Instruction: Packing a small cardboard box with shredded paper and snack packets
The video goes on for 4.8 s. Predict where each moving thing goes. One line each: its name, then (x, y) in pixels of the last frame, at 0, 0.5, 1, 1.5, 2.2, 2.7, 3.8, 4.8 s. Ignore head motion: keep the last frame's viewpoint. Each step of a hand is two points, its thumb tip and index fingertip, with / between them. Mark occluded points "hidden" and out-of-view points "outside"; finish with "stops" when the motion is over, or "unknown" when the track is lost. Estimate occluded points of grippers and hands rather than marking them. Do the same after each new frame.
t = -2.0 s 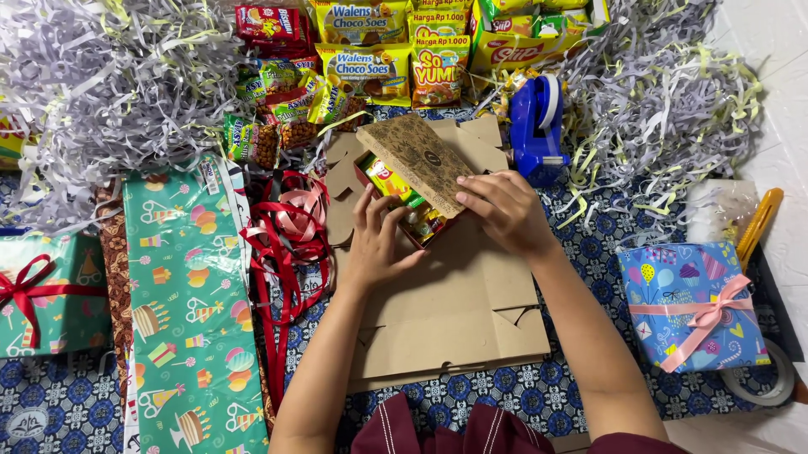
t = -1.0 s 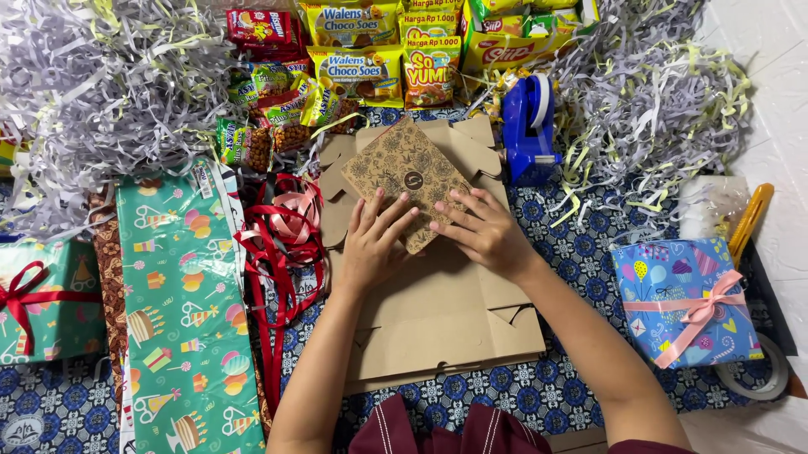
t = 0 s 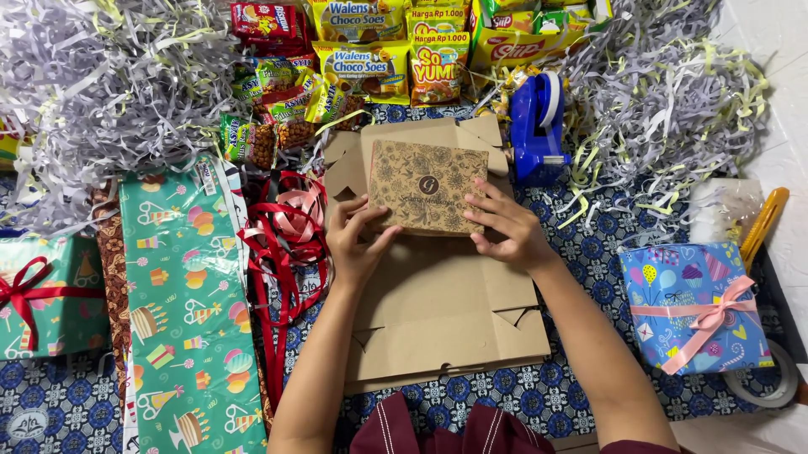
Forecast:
left hand: (401, 227)/(384, 208) (411, 231)/(397, 201) (413, 230)/(399, 203) (376, 219)/(360, 178) (394, 228)/(398, 210) (392, 226)/(396, 209) (416, 230)/(406, 200) (416, 233)/(402, 200)
right hand: (468, 233)/(463, 216) (467, 231)/(459, 204) (471, 225)/(468, 191) (483, 196)/(481, 177) (472, 213)/(450, 204) (430, 231)/(417, 198) (436, 239)/(409, 196) (423, 199)/(417, 197)

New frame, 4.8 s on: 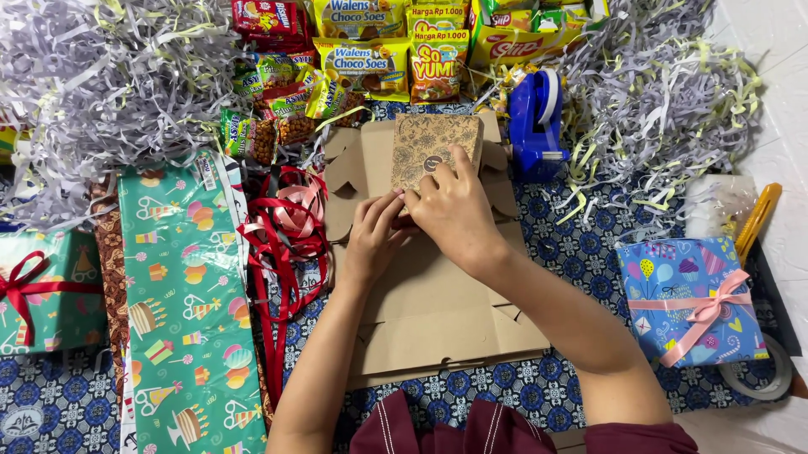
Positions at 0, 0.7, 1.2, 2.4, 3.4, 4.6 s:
left hand: (418, 227)/(404, 195) (411, 221)/(405, 194) (410, 222)/(404, 194) (411, 233)/(406, 197) (414, 228)/(401, 197) (414, 223)/(421, 209)
right hand: (426, 193)/(420, 191) (424, 194)/(418, 192) (419, 191)/(420, 192) (435, 250)/(453, 262) (450, 226)/(464, 228) (451, 227)/(440, 221)

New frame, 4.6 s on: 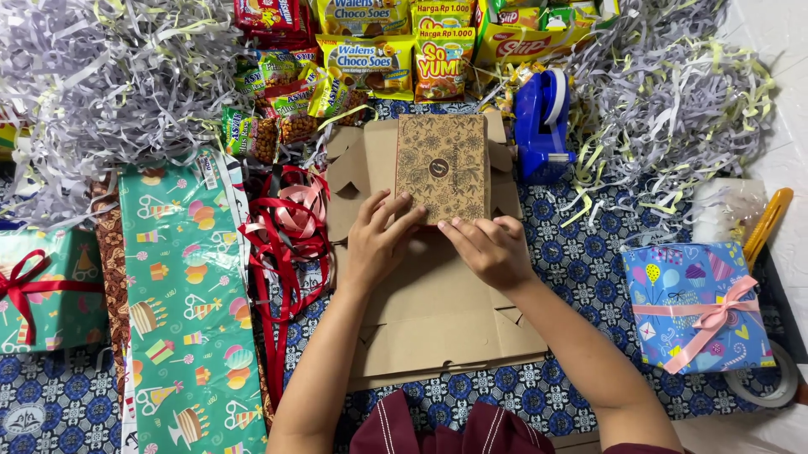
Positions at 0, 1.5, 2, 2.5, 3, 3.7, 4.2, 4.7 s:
small floral-patterned cardboard box: (442, 170) (429, 167) (434, 169) (432, 164) (435, 166) (430, 164) stops
left hand: (417, 223)/(424, 209) (410, 218)/(413, 195) (406, 203)/(411, 199) (392, 157)/(364, 123) (375, 134)/(374, 121) (423, 220)/(420, 167) (423, 210)/(424, 195) (413, 191)/(419, 186)
right hand: (454, 227)/(443, 221) (481, 197)/(456, 187) (502, 174)/(490, 137) (474, 142)/(479, 105) (473, 127)/(475, 91) (456, 203)/(447, 165) (446, 208)/(446, 189) (446, 195)/(444, 182)

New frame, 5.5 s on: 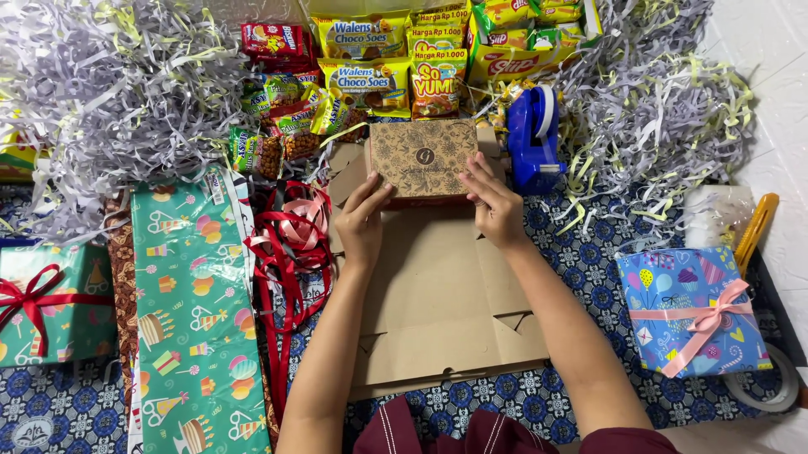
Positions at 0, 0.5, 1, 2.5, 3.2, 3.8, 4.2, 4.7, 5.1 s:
left hand: (384, 196)/(391, 188) (408, 196)/(411, 187) (413, 197)/(415, 186) (406, 197)/(394, 167) (407, 195)/(388, 161) (383, 191)/(370, 156) (384, 140)/(369, 116) (423, 159)/(412, 129) (425, 174)/(416, 142)
right hand: (465, 188)/(459, 174) (452, 189)/(452, 174) (448, 190)/(448, 176) (460, 188)/(457, 156) (458, 184)/(460, 160) (476, 176)/(477, 146) (454, 126)/(459, 94) (441, 141)/(431, 114) (429, 171)/(415, 145)

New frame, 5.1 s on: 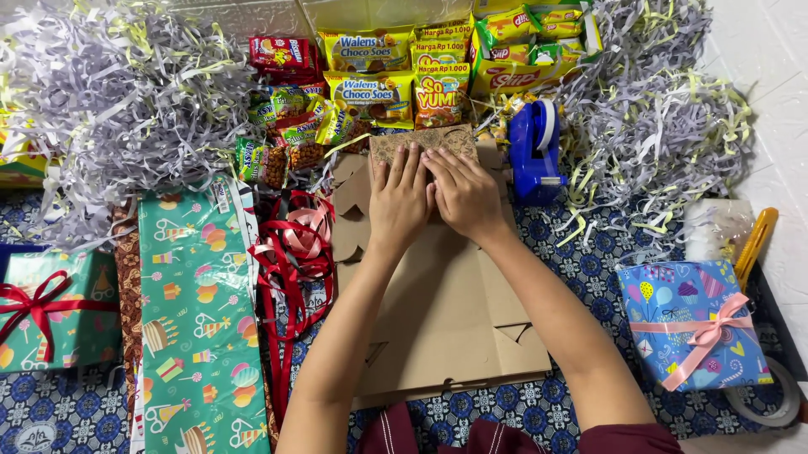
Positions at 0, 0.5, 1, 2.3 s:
left hand: (432, 184)/(424, 152) (441, 205)/(431, 172) (426, 203)/(415, 179) (174, 249)/(131, 249)
right hand: (436, 180)/(423, 156) (435, 206)/(433, 184) (447, 199)/(463, 154) (450, 189)/(448, 166)

